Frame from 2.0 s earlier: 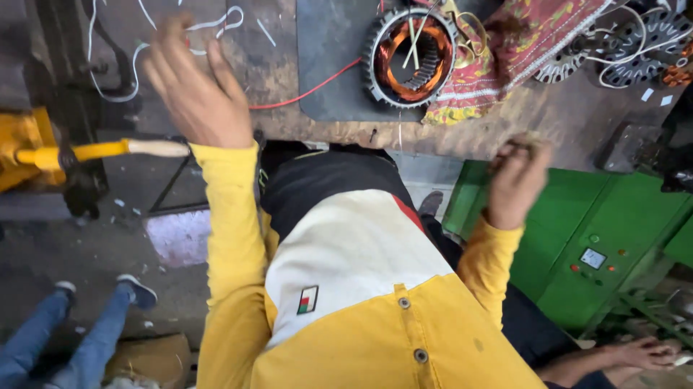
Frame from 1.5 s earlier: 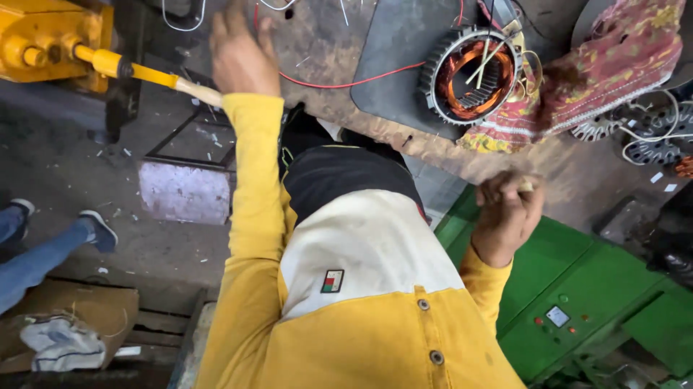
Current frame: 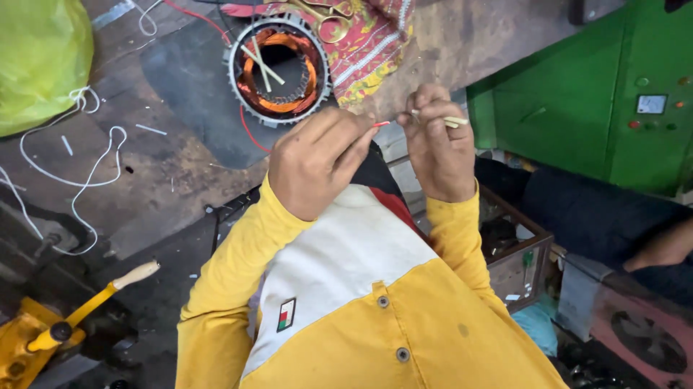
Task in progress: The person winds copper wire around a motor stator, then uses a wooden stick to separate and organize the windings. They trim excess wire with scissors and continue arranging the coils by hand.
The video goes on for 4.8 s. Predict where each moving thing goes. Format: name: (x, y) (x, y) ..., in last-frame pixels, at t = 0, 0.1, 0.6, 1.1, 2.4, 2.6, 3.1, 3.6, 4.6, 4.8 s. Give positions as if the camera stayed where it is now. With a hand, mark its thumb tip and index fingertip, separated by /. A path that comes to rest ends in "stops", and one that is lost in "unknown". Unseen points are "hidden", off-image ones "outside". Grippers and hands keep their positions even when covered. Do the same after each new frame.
red insulated wire: (253, 138) (256, 131) (277, 115) (260, 121) (212, 130) (223, 127) (219, 135) (225, 131) (217, 123) (208, 126)
cream insulation sleeve: (444, 119) (446, 110) (445, 99) (435, 74) (407, 69) (401, 68) (397, 52) (395, 52) (331, 70) (321, 74)
left hand: (368, 135)/(366, 122) (378, 127)/(374, 120) (404, 106)/(409, 90) (392, 93)/(393, 30) (304, 101)/(296, 87) (318, 105)/(313, 88) (320, 111)/(312, 88) (320, 105)/(315, 89) (313, 112)/(290, 71) (299, 107)/(283, 84)
right hand: (433, 124)/(424, 116) (442, 118)/(434, 99) (439, 100)/(433, 91) (424, 82)/(422, 71) (339, 121)/(323, 113) (422, 49)/(379, 52) (403, 47)/(389, 43) (393, 49)/(385, 47) (320, 88)/(324, 66) (339, 77)/(333, 48)

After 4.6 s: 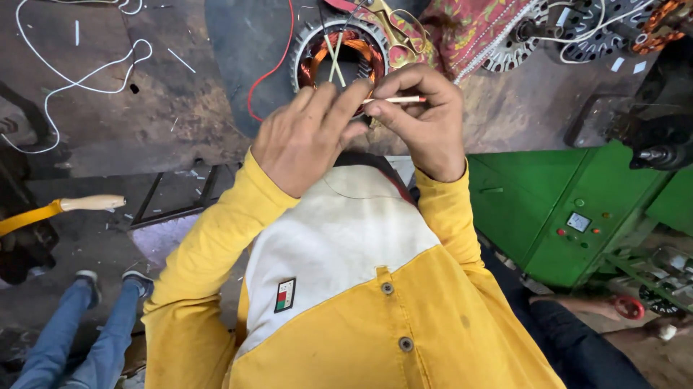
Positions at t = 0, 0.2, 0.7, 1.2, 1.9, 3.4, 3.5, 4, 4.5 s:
red insulated wire: (252, 91) (244, 91) (354, 115) (232, 120) (329, 159) (239, 119) (239, 120) (239, 117) (233, 121)
cream insulation sleeve: (392, 99) (384, 100) (290, 127) (248, 151) (300, 164) (247, 157) (249, 157) (247, 153) (242, 155)
thin copper wire strand: (346, 194) (346, 194) (346, 194) (346, 194) (346, 194) (339, 155) (341, 154) (347, 143) (346, 153)
left hand: (360, 128)/(359, 85) (351, 119)/(349, 93) (272, 127)/(263, 99) (351, 138)/(349, 124) (276, 130)/(271, 115) (336, 147)/(336, 138) (338, 148)/(337, 139) (336, 154)/(343, 133) (340, 153)/(343, 136)
right hand: (373, 108)/(385, 91) (399, 110)/(404, 82) (409, 106)/(408, 101) (372, 139)/(376, 122) (329, 145)/(329, 138) (352, 167)/(352, 160) (352, 166)/(353, 160) (351, 168)/(351, 164) (355, 171)/(355, 168)

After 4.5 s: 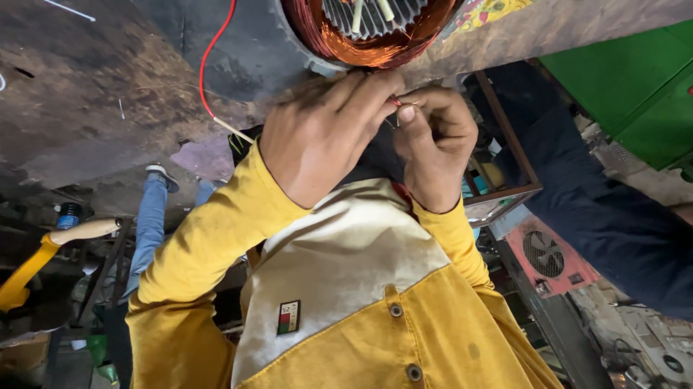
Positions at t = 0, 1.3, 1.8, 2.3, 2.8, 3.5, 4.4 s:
red insulated wire: (201, 76) (181, 76) (181, 73) (178, 70) (175, 71) (187, 78) (181, 72)
cream insulation sleeve: (234, 130) (244, 120) (245, 117) (244, 117) (239, 120) (246, 129) (250, 127)
thin copper wire strand: (397, 119) (392, 106) (389, 113) (386, 122) (385, 117) (397, 107) (395, 96)
right hand: (408, 110)/(409, 104) (417, 92)/(421, 81) (390, 112)/(390, 107) (402, 94)/(406, 86) (395, 128)/(398, 117) (398, 108)/(407, 96) (416, 96)/(421, 88)

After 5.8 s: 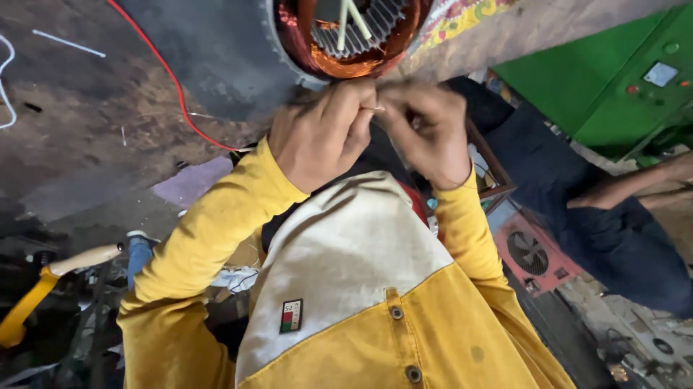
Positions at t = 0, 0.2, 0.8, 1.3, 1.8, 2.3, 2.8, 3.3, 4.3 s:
red insulated wire: (181, 97) (182, 99) (183, 98) (183, 99) (182, 98) (177, 98) (176, 95) (178, 102) (166, 93)
right hand: (382, 105)/(384, 95) (380, 131)/(380, 122) (381, 107)/(383, 98) (384, 126)/(384, 116) (393, 130)/(398, 119) (389, 107)/(389, 98) (386, 137)/(388, 127) (392, 116)/(390, 109) (399, 107)/(409, 99)

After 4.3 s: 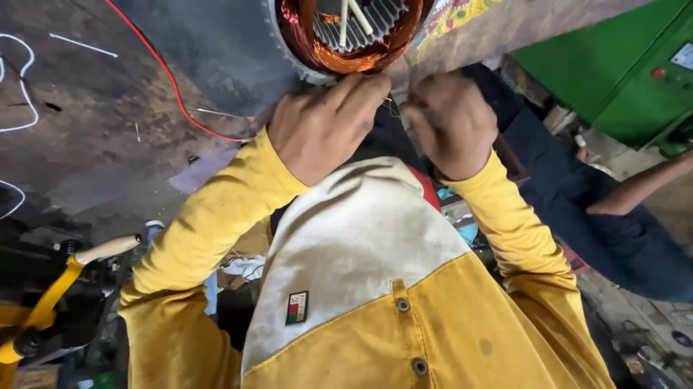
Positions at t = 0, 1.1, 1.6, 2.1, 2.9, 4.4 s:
red insulated wire: (177, 92) (177, 92) (183, 106) (192, 101) (222, 110) (232, 112)
left hand: (369, 111)/(380, 86) (380, 104)/(388, 84) (385, 109)/(386, 89) (386, 106)/(382, 92) (414, 99)/(401, 64) (360, 117)/(369, 106)
right hand: (407, 100)/(416, 91) (423, 97)/(431, 88) unknown

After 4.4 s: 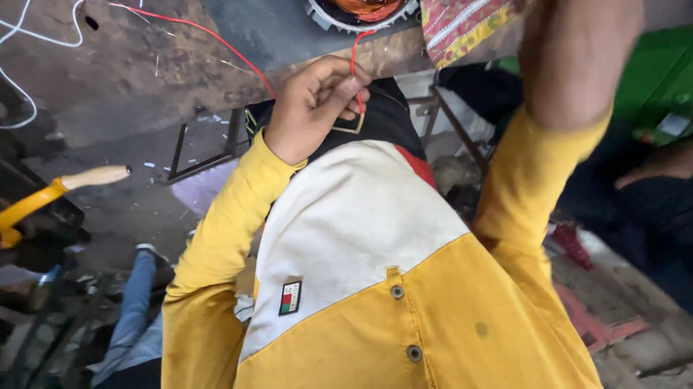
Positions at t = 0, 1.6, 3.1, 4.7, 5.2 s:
red insulated wire: (244, 59) (397, 87) hidden (436, 89) (450, 60)
cream insulation sleeve: (350, 129) (436, 110) (392, 75) hidden hidden
left hand: (356, 82)/(365, 77) (351, 70)/(369, 59) (356, 85)/(376, 65) (353, 82)/(351, 74) (404, 111)/(390, 87)

